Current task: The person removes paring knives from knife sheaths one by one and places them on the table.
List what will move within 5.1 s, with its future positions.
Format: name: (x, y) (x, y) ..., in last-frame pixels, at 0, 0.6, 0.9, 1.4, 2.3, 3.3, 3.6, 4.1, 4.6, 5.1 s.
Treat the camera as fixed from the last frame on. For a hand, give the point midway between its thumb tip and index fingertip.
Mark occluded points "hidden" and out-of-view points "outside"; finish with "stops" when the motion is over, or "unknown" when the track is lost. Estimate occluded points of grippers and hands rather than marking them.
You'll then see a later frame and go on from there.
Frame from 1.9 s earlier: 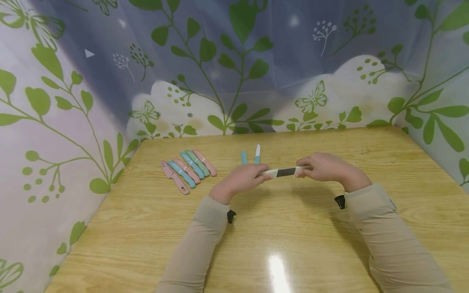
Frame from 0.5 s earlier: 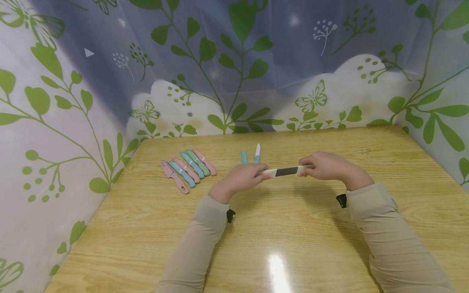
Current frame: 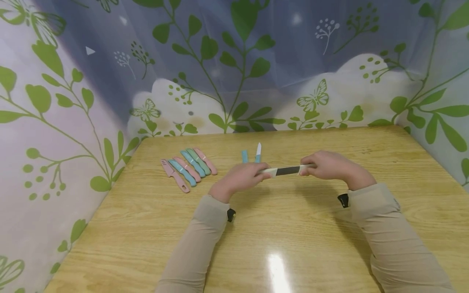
cream-handled knife with dark blade: (276, 172) (275, 172) (274, 172) (274, 172) (273, 171) (270, 169) (267, 164) (258, 149) (260, 144) (266, 146)
cream knife sheath: (306, 169) (307, 170) (308, 169) (309, 168) (310, 168) (314, 164) (323, 158) (322, 149) (308, 152) (293, 152)
left hand: (270, 172) (269, 172) (269, 172) (269, 171) (268, 171) (265, 169) (261, 166) (253, 155) (257, 148) (264, 153)
right hand: (302, 173) (303, 172) (304, 172) (303, 172) (304, 171) (308, 168) (314, 163) (312, 151) (300, 144) (286, 143)

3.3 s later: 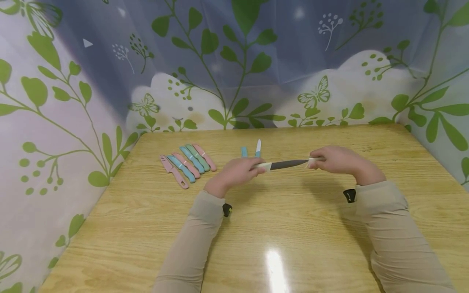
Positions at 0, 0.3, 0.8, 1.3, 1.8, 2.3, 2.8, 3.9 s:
cream-handled knife with dark blade: (270, 166) (267, 162) (258, 146) (260, 141) (266, 144) (266, 147) (267, 145) (268, 143)
cream knife sheath: (314, 162) (323, 156) (322, 147) (308, 149) (293, 150) (285, 156) (282, 158) (281, 158)
left hand: (265, 166) (261, 163) (253, 152) (257, 145) (264, 150) (264, 151) (263, 152) (265, 148)
right hand: (308, 166) (314, 161) (312, 149) (300, 141) (286, 140) (282, 149) stops

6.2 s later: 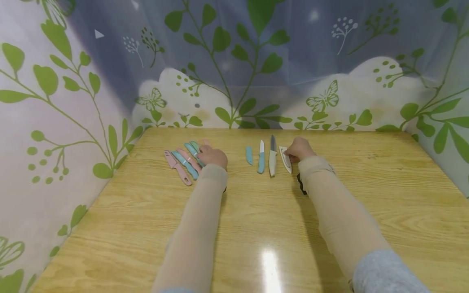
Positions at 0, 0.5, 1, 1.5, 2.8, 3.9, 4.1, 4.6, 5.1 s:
pink paring knife with white blade: hidden hidden hidden (227, 137) (271, 159) (277, 166) stops
pink knife sheath: hidden (215, 142) (221, 140) (235, 130) (284, 157) (287, 164) (288, 165) stops
left hand: (218, 158) (219, 147) (220, 149) (225, 144) (266, 161) (276, 165) stops
right hand: (285, 154) (284, 154) (285, 154) (289, 151) (281, 156) (281, 168) stops

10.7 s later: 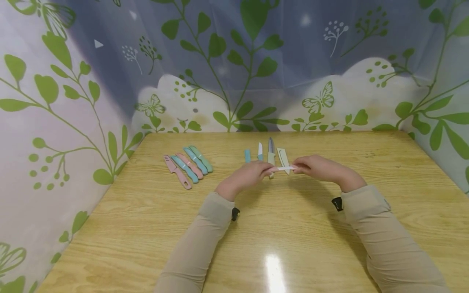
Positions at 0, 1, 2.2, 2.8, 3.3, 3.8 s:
pink paring knife with white blade: (276, 168) (276, 169) (276, 169) (276, 169) (267, 163) (270, 147)
pink knife sheath: (296, 168) (296, 167) (298, 167) (298, 167) (315, 159) (315, 145)
left hand: (273, 171) (273, 171) (272, 171) (272, 171) (263, 166) (267, 154)
right hand: (290, 170) (291, 169) (292, 169) (293, 169) (304, 160) (307, 144)

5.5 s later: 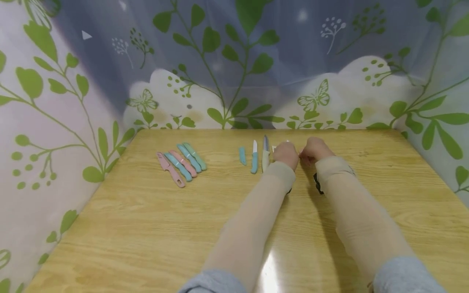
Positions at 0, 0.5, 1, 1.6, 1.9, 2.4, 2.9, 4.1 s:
pink paring knife with white blade: (288, 142) (289, 150) (289, 158) stops
green sheathed paring knife: (196, 156) (196, 156) (196, 156) (196, 156) (196, 156) (183, 152) (194, 151) (221, 149)
left hand: (289, 154) (288, 151) (250, 135) (215, 142) (210, 147) (200, 159) (209, 159) (233, 145)

